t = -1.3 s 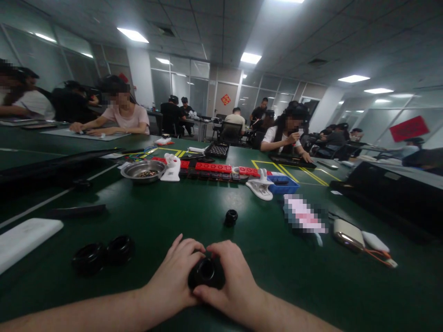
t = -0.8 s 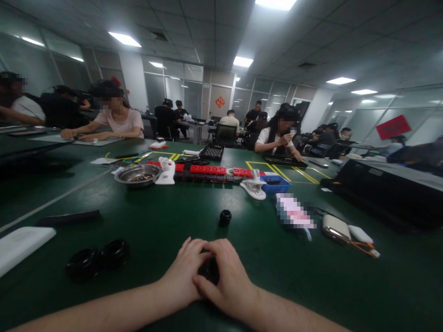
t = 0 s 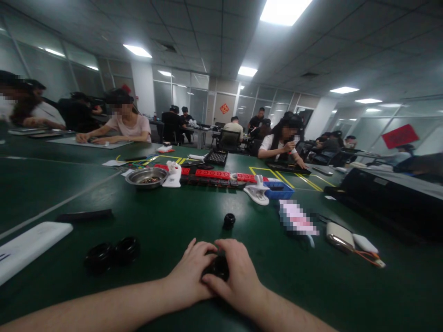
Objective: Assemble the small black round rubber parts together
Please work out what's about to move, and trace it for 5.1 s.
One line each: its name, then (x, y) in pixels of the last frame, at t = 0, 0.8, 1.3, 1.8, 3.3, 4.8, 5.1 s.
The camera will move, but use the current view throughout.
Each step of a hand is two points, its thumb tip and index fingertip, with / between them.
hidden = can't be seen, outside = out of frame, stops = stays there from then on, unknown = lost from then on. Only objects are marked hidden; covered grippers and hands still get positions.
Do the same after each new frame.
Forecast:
right hand: (214, 275)/(212, 248) (214, 276)/(213, 247) (218, 281)/(209, 251) (217, 283)/(209, 249) (216, 275)/(216, 244) (221, 283)/(207, 250) (221, 280)/(209, 248)

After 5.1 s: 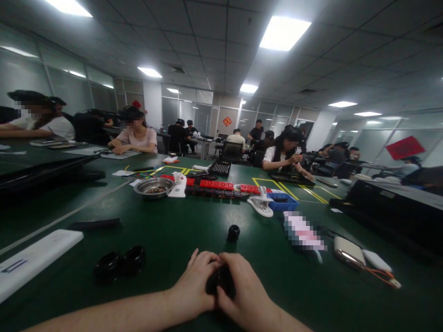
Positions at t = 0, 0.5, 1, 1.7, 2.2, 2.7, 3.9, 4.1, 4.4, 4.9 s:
right hand: (227, 294)/(216, 260) (226, 300)/(215, 257) (226, 286)/(218, 256) (227, 292)/(220, 255) (228, 298)/(215, 260) (229, 298)/(218, 263) (225, 292)/(218, 260) (226, 297)/(220, 255) (228, 298)/(216, 267) (228, 297)/(217, 270)

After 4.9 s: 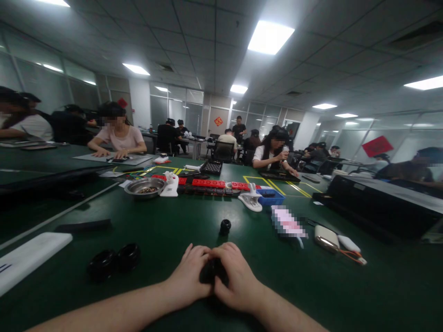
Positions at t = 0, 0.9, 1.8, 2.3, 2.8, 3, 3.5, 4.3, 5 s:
right hand: (219, 280)/(209, 257) (220, 279)/(211, 253) (221, 277)/(211, 251) (221, 279)/(211, 252) (219, 280)/(209, 252) (215, 276)/(213, 245) (215, 275)/(211, 247) (215, 272)/(212, 244) (217, 283)/(201, 255)

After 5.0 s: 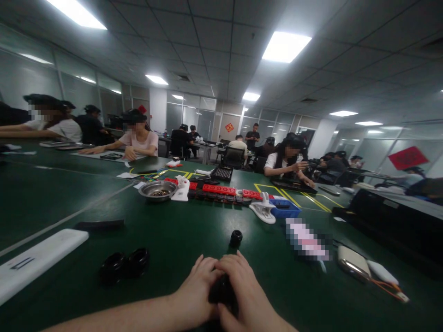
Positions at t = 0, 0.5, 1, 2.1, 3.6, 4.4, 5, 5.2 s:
left hand: (223, 310)/(233, 276) (229, 312)/(230, 282) stops

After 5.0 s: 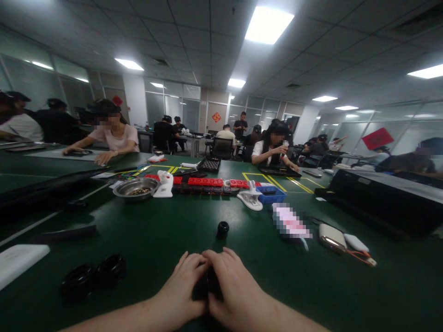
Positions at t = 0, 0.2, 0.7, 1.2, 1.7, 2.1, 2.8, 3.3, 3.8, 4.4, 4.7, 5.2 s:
right hand: (213, 296)/(201, 258) (210, 293)/(205, 257) (207, 294)/(204, 256) (209, 290)/(203, 262) (209, 292)/(205, 268) (208, 295)/(203, 269) (213, 295)/(203, 271) (210, 294)/(203, 264) (208, 289)/(206, 257) (208, 288)/(205, 259) (214, 300)/(200, 269) (213, 301)/(199, 268)

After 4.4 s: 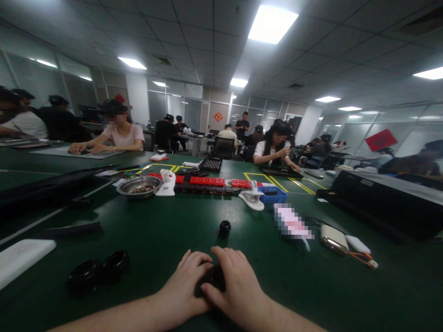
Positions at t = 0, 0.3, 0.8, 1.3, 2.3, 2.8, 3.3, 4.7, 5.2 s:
right hand: (211, 286)/(208, 257) (217, 297)/(203, 266) (216, 298)/(202, 265) (212, 292)/(203, 262) (215, 285)/(215, 253) (215, 283)/(218, 251) (213, 284)/(219, 250) (216, 299)/(206, 263) (217, 287)/(210, 258)

